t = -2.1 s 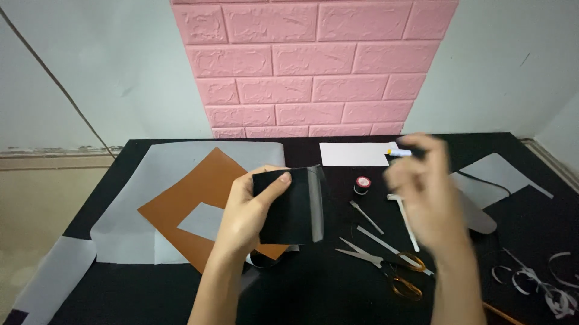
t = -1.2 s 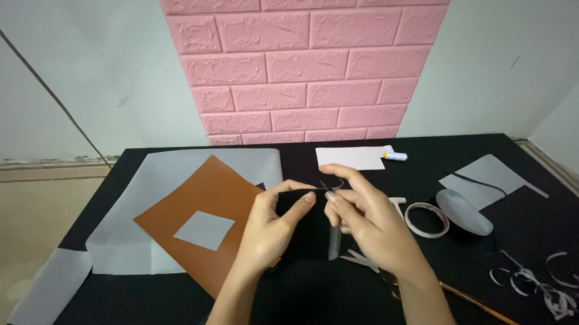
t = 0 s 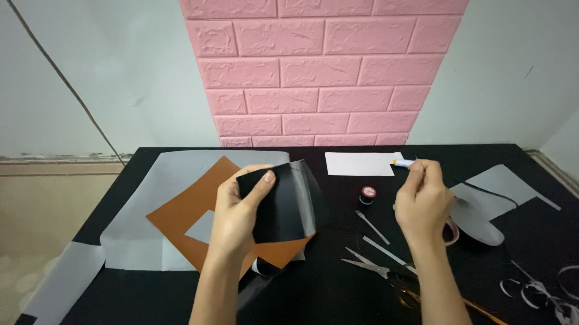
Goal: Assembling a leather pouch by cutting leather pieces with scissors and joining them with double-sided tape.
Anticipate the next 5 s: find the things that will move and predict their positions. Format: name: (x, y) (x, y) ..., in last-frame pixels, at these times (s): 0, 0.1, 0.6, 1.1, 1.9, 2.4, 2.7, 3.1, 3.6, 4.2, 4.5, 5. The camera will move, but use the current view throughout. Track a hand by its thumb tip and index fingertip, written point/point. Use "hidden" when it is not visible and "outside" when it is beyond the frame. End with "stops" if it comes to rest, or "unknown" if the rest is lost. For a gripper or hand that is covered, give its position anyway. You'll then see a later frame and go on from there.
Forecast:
black leather piece with tape strip: (284, 204) (285, 205) (280, 226) (278, 250) (317, 324) (317, 321) (316, 319) (319, 315) (318, 319) (322, 319) stops
left hand: (273, 173)/(279, 172) (275, 174)/(281, 172) (284, 188)/(265, 204) (297, 211)/(297, 224) (315, 291)/(316, 254) (333, 283)/(333, 280) (326, 278)/(326, 277) (329, 277)/(329, 279) (327, 289)/(327, 284) (319, 303)/(323, 297) stops
right hand: (424, 165)/(412, 173) (424, 166)/(412, 172) (485, 165)/(471, 167) (519, 168)/(503, 167) (404, 132)/(385, 140) (387, 151)/(365, 164) (403, 151)/(381, 165) (386, 156)/(367, 173) (479, 227)/(465, 238) (425, 284)/(409, 258) (407, 286)/(389, 255) (395, 271)/(387, 254)

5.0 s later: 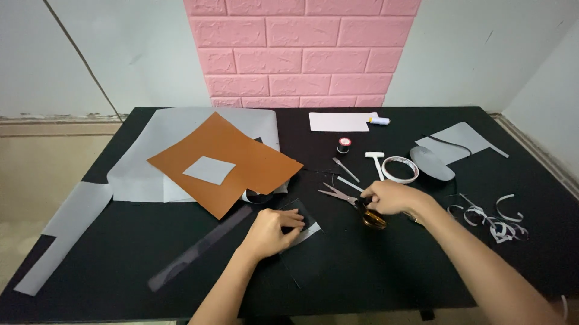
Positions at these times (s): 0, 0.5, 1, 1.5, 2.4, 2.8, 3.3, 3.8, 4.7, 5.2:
sewing needle with black thread: hidden (374, 196) (407, 216) (403, 223) (433, 265) (433, 265) (433, 265) (433, 265) hidden hidden
left hand: (298, 228)/(305, 225) (299, 228)/(306, 225) (299, 228)/(306, 225) (303, 233)/(307, 228) (300, 230)/(306, 227) (299, 218)/(305, 214) stops
right hand: (367, 207)/(362, 197) (379, 199)/(375, 198) (415, 220)/(411, 229) (415, 219)/(411, 224) (380, 216)/(369, 195) (385, 216)/(368, 203) (376, 209)/(362, 202) (374, 201)/(361, 199) (369, 202)/(356, 200) (370, 212)/(357, 204)

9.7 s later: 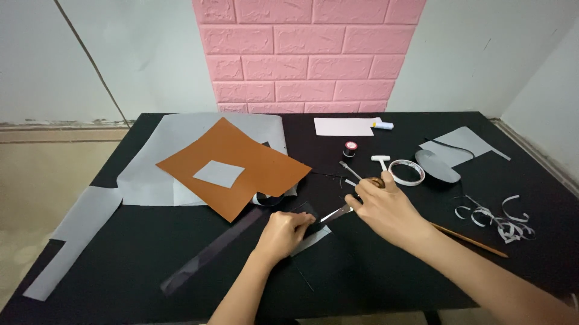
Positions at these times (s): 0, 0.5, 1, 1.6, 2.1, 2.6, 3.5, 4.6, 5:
black leather piece with tape strip: (313, 245) (312, 245) (312, 242) (308, 253) (316, 186) (298, 162) (301, 144) (288, 135) (287, 137)
scissors with amber handles: (349, 208) (352, 205) (380, 184) (356, 159) (342, 130) (343, 119) (349, 108) (307, 130) (306, 129)
left hand: (308, 224)/(314, 218) (309, 222)/(315, 216) (345, 198)/(339, 200) (317, 244)/(295, 207) (313, 158)/(295, 166) (299, 130)/(289, 139) (284, 116)/(286, 127) (274, 105)/(282, 116) (275, 105)/(282, 103)
right hand: (371, 199)/(354, 198) (379, 204)/(359, 201) (385, 209)/(380, 185) (348, 181)/(357, 161) (334, 152)/(329, 130) (329, 152)/(330, 126) (355, 137)/(359, 101) (320, 151)/(313, 118) (319, 150)/(313, 120)

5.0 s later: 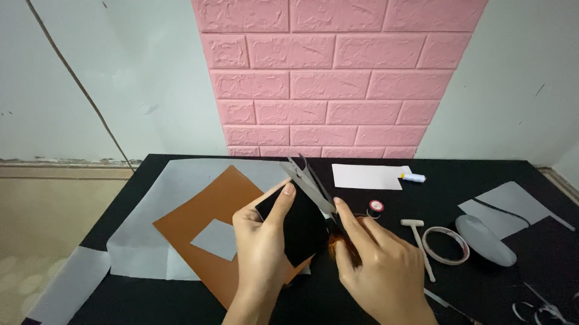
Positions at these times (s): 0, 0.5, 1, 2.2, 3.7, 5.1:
black leather piece with tape strip: (304, 224) (304, 226) (304, 222) (316, 230) (349, 264) (370, 208)
scissors with amber handles: (327, 209) (326, 211) (323, 211) (389, 190) (388, 209) (398, 234)
left hand: (290, 185)/(298, 176) (290, 186)/(292, 178) (294, 189)/(294, 176) (303, 193)/(314, 190) (336, 224)/(321, 181) (313, 199)/(305, 251)
right hand: (345, 237)/(337, 200) (342, 237)/(334, 203) (336, 245)/(330, 203) (372, 211)/(387, 171) (362, 239)/(369, 202) (376, 222)/(423, 205)

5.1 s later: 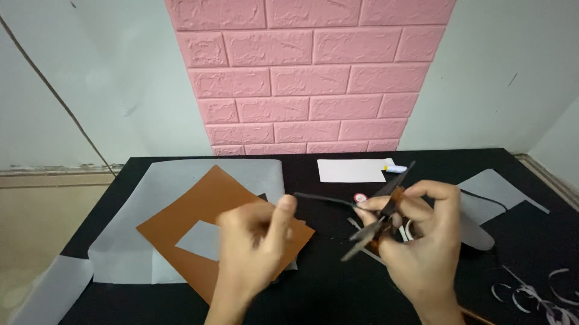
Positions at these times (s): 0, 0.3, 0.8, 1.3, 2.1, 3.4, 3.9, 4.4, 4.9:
black leather piece with tape strip: (348, 203) (316, 183) (238, 157) (240, 157) (309, 180) (287, 178) (237, 174) (241, 176) (241, 176)
scissors with amber handles: (375, 227) (342, 244) (320, 212) (320, 213) (373, 192) (378, 179) (312, 213) stops
left hand: (289, 197)/(284, 250) (306, 196)/(319, 216) (236, 186)/(256, 156) (239, 192)/(260, 158) (331, 224)/(325, 200) (289, 194)/(315, 177) (249, 193)/(261, 169) (253, 197)/(248, 171) (253, 193)/(253, 167)
right hand: (355, 216)/(398, 198) (338, 227)/(353, 195) (340, 227)/(323, 202) (348, 224)/(326, 198) (342, 210)/(352, 176) (346, 204)/(353, 178) (335, 229)/(317, 200) (327, 218)/(316, 195) (331, 221)/(315, 199)

